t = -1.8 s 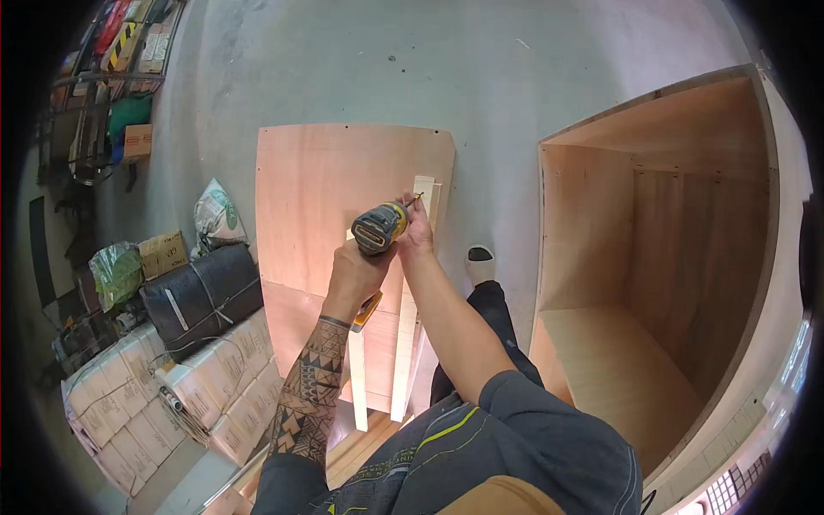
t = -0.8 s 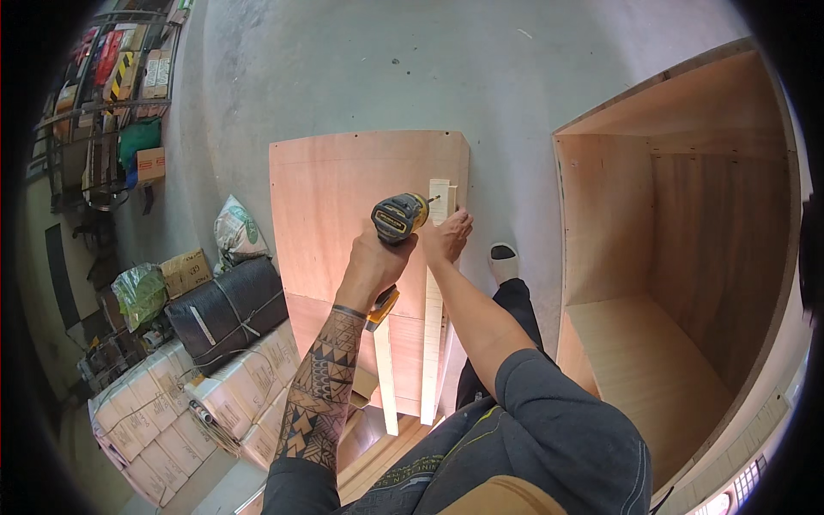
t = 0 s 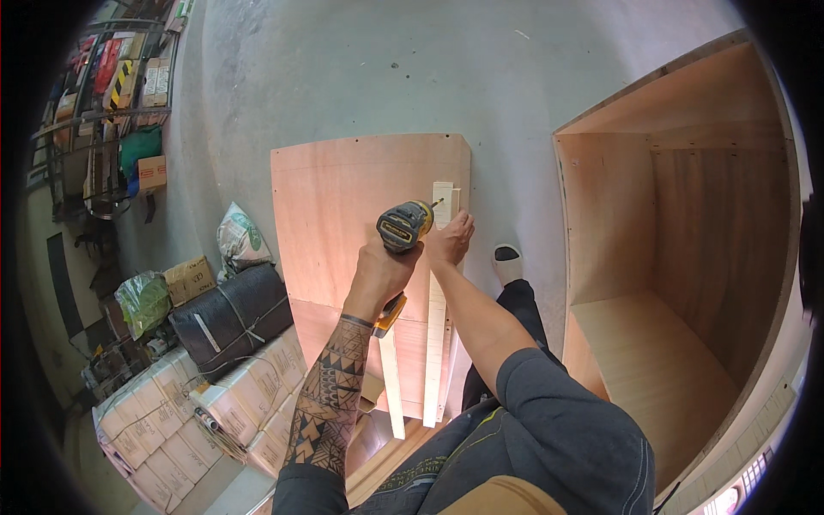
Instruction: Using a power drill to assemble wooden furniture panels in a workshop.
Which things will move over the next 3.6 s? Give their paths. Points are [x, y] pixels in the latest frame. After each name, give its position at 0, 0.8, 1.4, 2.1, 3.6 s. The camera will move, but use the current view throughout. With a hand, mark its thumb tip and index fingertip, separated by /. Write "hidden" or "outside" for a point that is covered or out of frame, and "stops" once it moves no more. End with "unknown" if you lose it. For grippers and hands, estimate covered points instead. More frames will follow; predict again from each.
right hand: [433, 219]/[461, 210] [431, 218]/[457, 210] [433, 221]/[464, 204] [435, 219]/[466, 202] [447, 229]/[460, 210]

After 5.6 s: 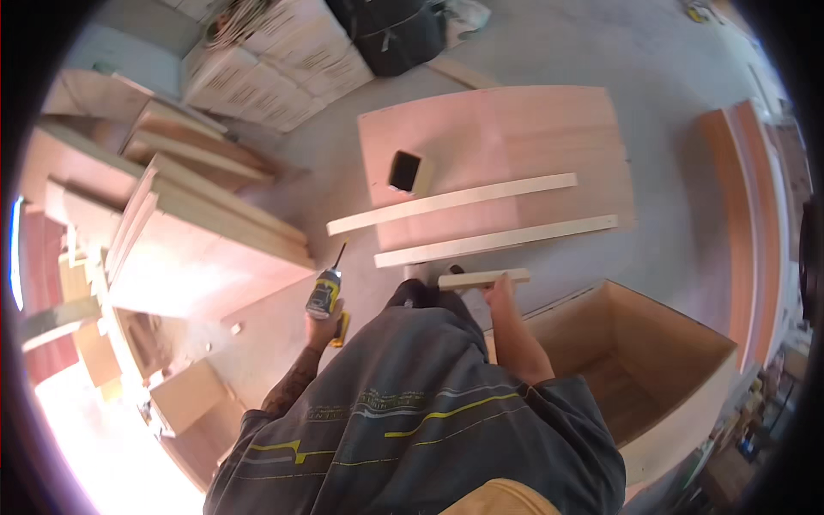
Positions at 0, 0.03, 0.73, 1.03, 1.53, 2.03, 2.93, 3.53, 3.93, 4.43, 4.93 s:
yellow and black cordless drill: [326, 296] [323, 304] [273, 302] [304, 197] [344, 152] [349, 160] stops
short wooden block: [484, 278] [477, 277] [405, 274] [418, 271] [410, 269] [411, 265] [410, 256] [411, 255] [412, 255] [416, 272] [418, 270]
long pale wooden strip: [500, 239] [500, 239] [500, 239] [500, 239] [500, 239] [500, 239] [482, 235] [485, 234] [481, 231] [496, 244] [499, 241]
left hand: [339, 306]/[331, 300] [339, 309]/[330, 305] [286, 309]/[282, 310] [312, 211]/[311, 202] [355, 153]/[353, 144] [342, 217]/[338, 199] [373, 269]/[373, 252] [373, 268]/[373, 250] [368, 266]/[368, 249] [386, 227]/[388, 213] [403, 179]/[401, 177]
right hand: [499, 269]/[492, 274] [495, 266]/[488, 271] [413, 267]/[423, 273] [427, 263]/[435, 268] [418, 261]/[424, 268] [412, 257]/[416, 263] [397, 261]/[402, 267] [388, 260]/[393, 262] [384, 245]/[394, 262] [391, 260]/[403, 278] [392, 257]/[404, 276]

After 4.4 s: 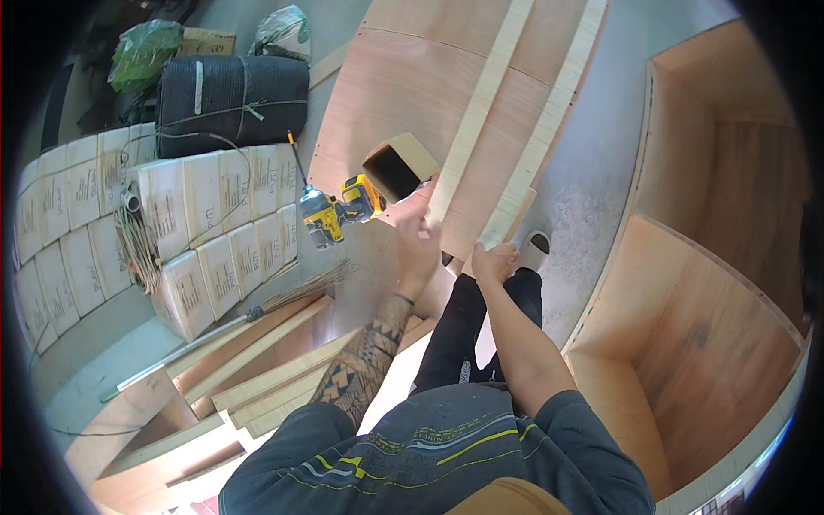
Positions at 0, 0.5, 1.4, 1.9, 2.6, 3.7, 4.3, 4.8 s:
yellow and black cordless drill: [335, 212] [335, 212] [335, 212] [335, 212] [335, 212] [373, 351] [441, 354] [447, 352]
long pale wooden strip: [551, 118] [543, 113] [543, 107] [540, 117] [526, 125] [528, 133] [538, 124] [533, 124]
left hand: [437, 226]/[425, 211] [398, 165]/[395, 166] [280, 126]/[282, 124] [284, 126]/[286, 131] [293, 179]/[299, 171] [356, 347]/[376, 338] [451, 371]/[442, 338] [456, 369]/[445, 333]

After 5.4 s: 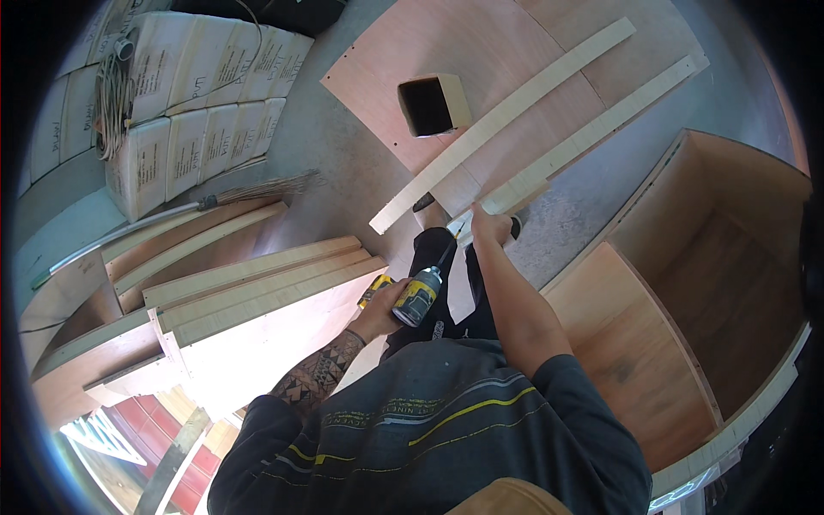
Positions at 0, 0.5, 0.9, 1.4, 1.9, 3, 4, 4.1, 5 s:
yellow and black cordless drill: [413, 297] [435, 279] [441, 274] [446, 268] [450, 266] [334, 296] [313, 299] [309, 302] [313, 295]
short wooden block: [518, 202] [517, 201] [518, 202] [517, 203] [522, 203] [514, 201] [505, 177] stops
long pale wooden strip: [583, 138] [584, 136] [585, 136] [580, 143] [584, 143] [574, 130] [583, 117] stops
left hand: [413, 318]/[414, 280] [430, 301]/[426, 277] [438, 294]/[431, 280] [445, 287]/[437, 275] [452, 283]/[443, 275] [348, 308]/[338, 298] [330, 312]/[325, 311] stops
right hand: [472, 204]/[497, 221] [469, 204]/[496, 222] [469, 204]/[496, 222] [470, 205]/[496, 223] [475, 206]/[498, 224] [478, 210]/[500, 219] [426, 114]/[428, 112] [423, 119]/[425, 119] [418, 123]/[417, 125]

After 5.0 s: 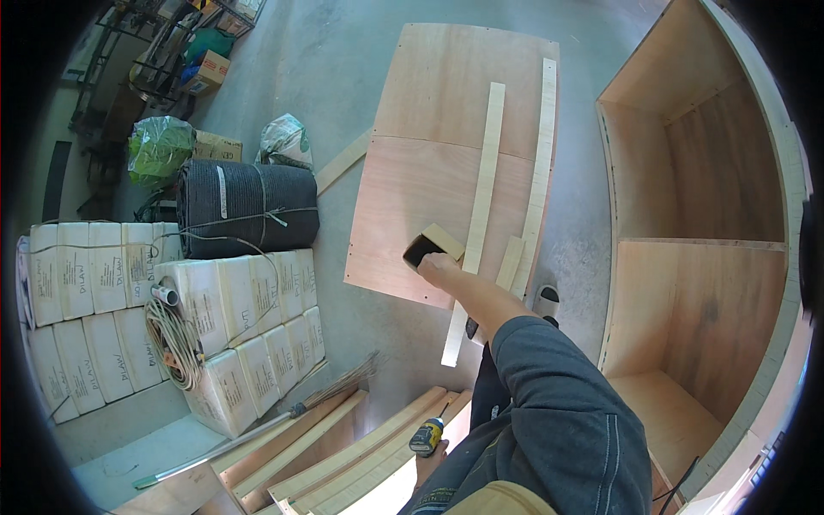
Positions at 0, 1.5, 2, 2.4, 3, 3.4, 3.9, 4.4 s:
yellow and black cordless drill: [427, 436] [427, 365] [520, 269] [556, 227] [542, 221] [548, 184] [551, 170] [552, 171]
long pale wooden strip: [541, 180] [541, 180] [541, 180] [541, 180] [541, 180] [541, 180] [541, 180] [533, 160]
left hand: [445, 443]/[441, 444] [448, 373]/[441, 373] [546, 276]/[526, 277] [582, 243]/[556, 225] [567, 223]/[556, 229] [568, 188]/[549, 191] [571, 175]/[553, 179] [571, 175]/[555, 181]
right hand: [432, 271]/[433, 273] [497, 273]/[495, 273] [565, 205]/[562, 205] [572, 190]/[567, 193] [550, 180]/[547, 184] [535, 175]/[528, 173] [545, 170]/[544, 180] [545, 142]/[553, 148]

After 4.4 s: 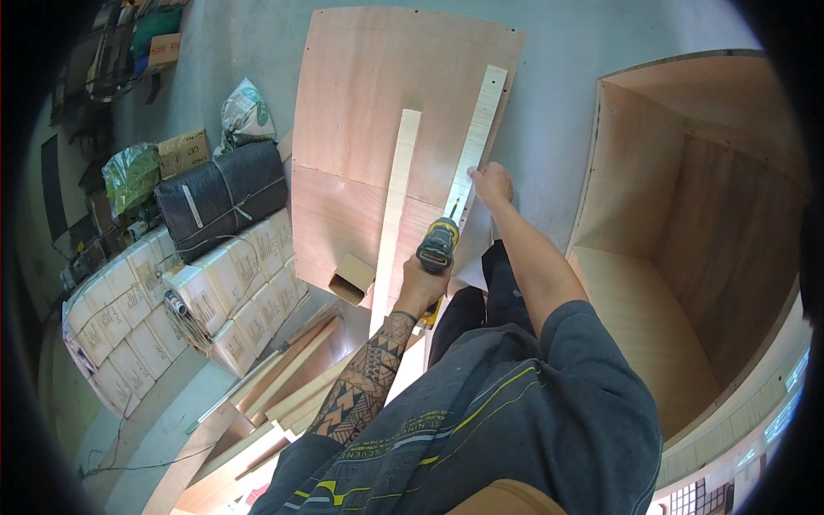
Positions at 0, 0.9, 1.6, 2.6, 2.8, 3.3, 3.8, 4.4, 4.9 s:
yellow and black cordless drill: [438, 247] [418, 269] [419, 346] [421, 325] [427, 321] [427, 318] [421, 346] [430, 412] [385, 411]
long pale wooden strip: [466, 174] [470, 193] [470, 193] [470, 193] [477, 199] [475, 201] [471, 207] [464, 223] [464, 223]
long pale wooden strip: [393, 212] [393, 212] [393, 212] [393, 212] [393, 212] [393, 212] [393, 212] [393, 212] [411, 239]
left hand: [454, 260]/[442, 255] [440, 277]/[437, 273] [432, 351]/[428, 343] [430, 335]/[426, 327] [433, 332]/[429, 325] [434, 328]/[430, 321] [434, 351]/[430, 345] [439, 415]/[441, 413] [394, 412]/[395, 411]
right hand: [470, 173]/[484, 175] [482, 201]/[480, 206] [445, 273]/[442, 277] [454, 244]/[469, 243] [461, 225]/[479, 222] [461, 224]/[474, 225] [462, 222]/[477, 214] [439, 273]/[428, 266] [394, 297]/[418, 298]

